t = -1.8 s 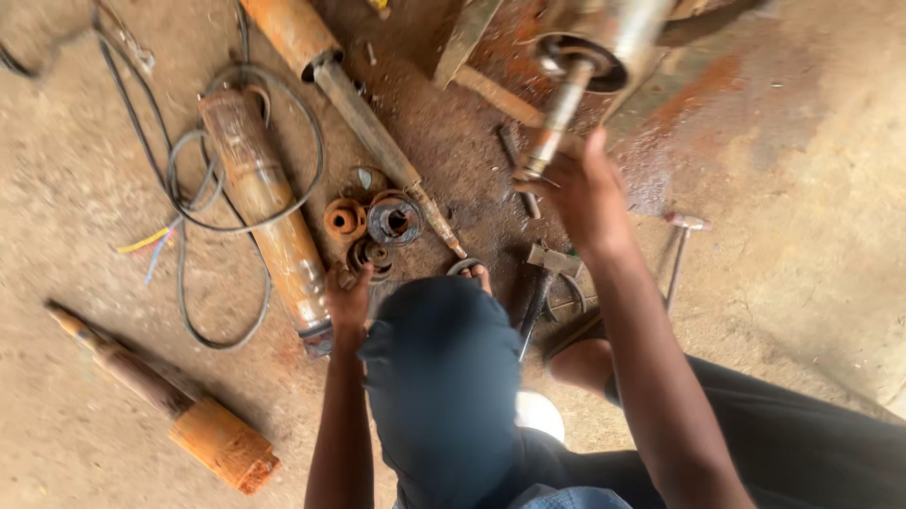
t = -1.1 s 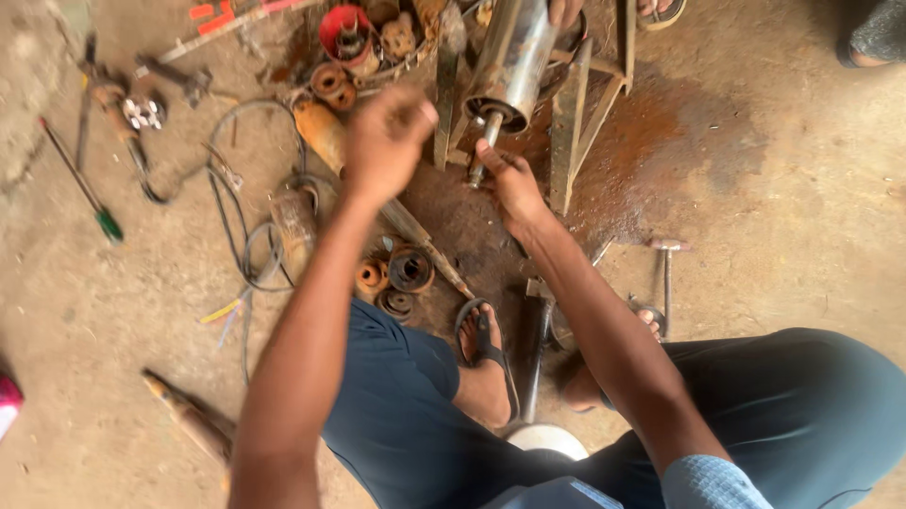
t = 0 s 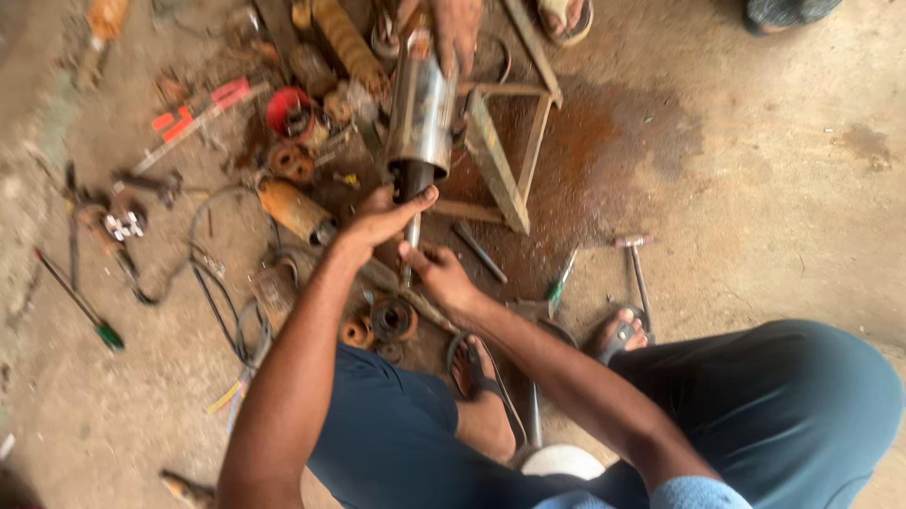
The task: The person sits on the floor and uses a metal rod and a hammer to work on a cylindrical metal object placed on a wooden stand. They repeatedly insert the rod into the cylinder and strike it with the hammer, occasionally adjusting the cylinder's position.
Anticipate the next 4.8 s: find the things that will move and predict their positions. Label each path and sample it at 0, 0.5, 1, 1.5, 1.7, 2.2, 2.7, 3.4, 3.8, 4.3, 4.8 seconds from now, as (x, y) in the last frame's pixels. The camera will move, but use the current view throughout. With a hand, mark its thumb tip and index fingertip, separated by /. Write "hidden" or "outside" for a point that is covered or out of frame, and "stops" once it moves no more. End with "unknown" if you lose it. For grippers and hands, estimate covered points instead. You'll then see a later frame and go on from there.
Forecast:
dark metal rotor with steel shaft: (416, 187) (420, 200) (407, 224) (394, 251) (385, 255) (335, 192) (336, 249) (338, 247) (352, 255) (356, 263) (346, 247)
left hand: (427, 197)/(416, 201) (444, 220)/(436, 226) (426, 271)/(412, 283) (419, 286)/(412, 292) (410, 273)/(403, 288) (358, 227)/(349, 235) (364, 262)/(353, 277) (370, 266)/(360, 281) (372, 264)/(346, 280) (377, 284)/(350, 288) (364, 269)/(348, 272)
right hand: (405, 250)/(401, 264) (400, 277)/(406, 282) (376, 334)/(377, 340) (360, 349)/(374, 368) (355, 332)/(363, 356) (436, 228)/(428, 253) (480, 212)/(474, 222) (480, 215)/(492, 227) (468, 206)/(489, 223) (450, 197)/(472, 209) (449, 137)/(472, 137)

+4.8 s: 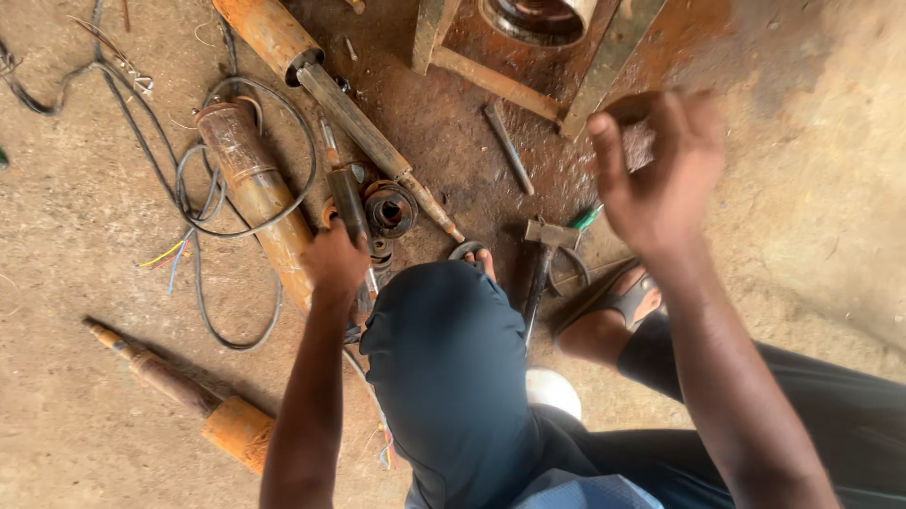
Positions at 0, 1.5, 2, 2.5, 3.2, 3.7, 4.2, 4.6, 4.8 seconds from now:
dark metal rotor with steel shaft: (347, 202) (313, 260) stops

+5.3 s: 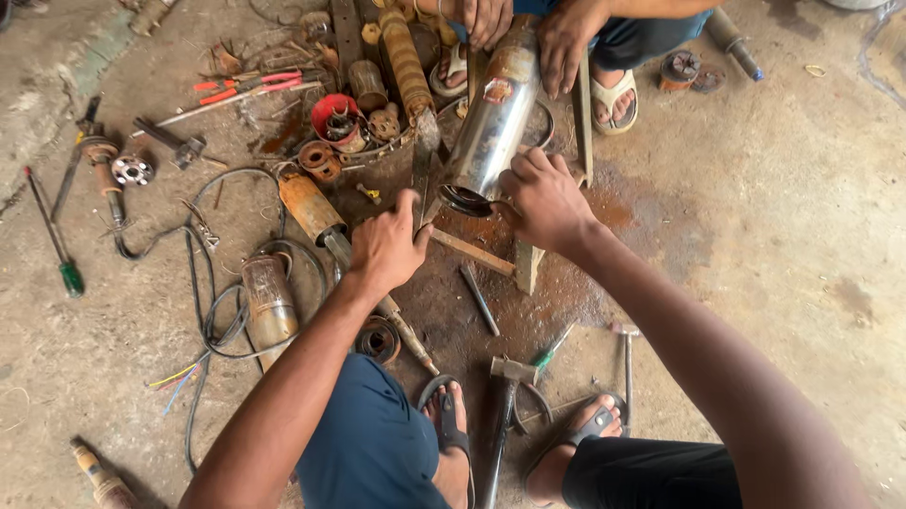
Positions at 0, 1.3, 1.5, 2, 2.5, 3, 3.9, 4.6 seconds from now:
left hand: (433, 227)/(418, 202) (415, 272)/(402, 254) (416, 270)/(403, 254) (416, 261)/(408, 250) (422, 255)/(410, 245) (406, 261)/(392, 238) (384, 23)/outside (400, 331)/(384, 330)
right hand: (497, 208)/(505, 187) (491, 222)/(503, 188) (495, 222)/(505, 187) (521, 185)/(529, 162) (520, 212)/(528, 189) (511, 215)/(516, 181) (512, 226)/(516, 200) (536, 204)/(559, 187)

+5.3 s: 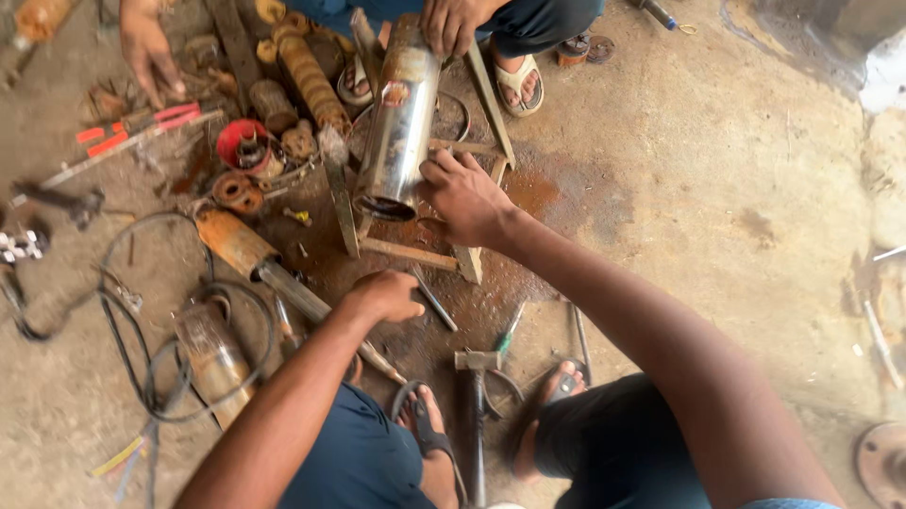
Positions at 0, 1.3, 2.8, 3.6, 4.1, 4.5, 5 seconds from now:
left hand: (422, 310)/(414, 284) (402, 285)/(386, 262) (402, 280)/(386, 261) (400, 280)/(385, 263) (401, 277)/(386, 259) (404, 280)/(389, 261) (402, 272)/(388, 249)

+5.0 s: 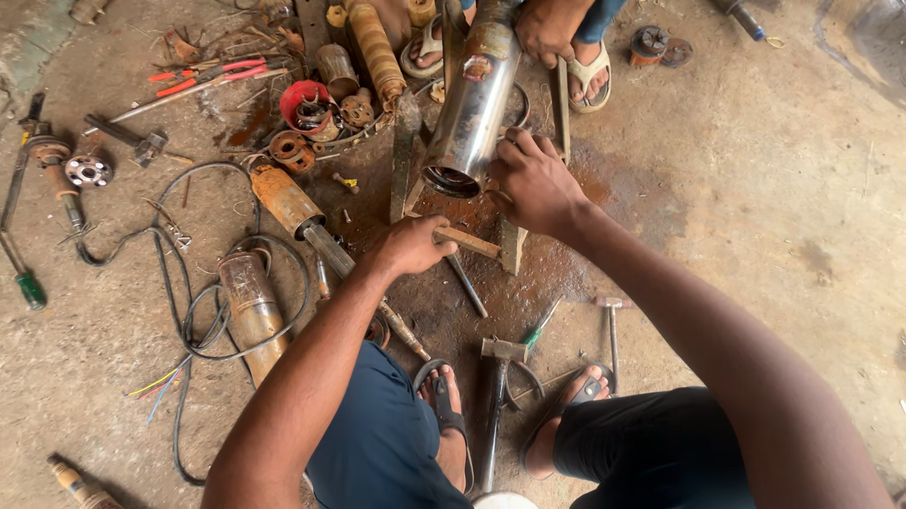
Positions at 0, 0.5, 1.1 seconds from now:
right hand: (490, 203)/(489, 172) (489, 200)/(492, 169) (511, 203)/(495, 175)

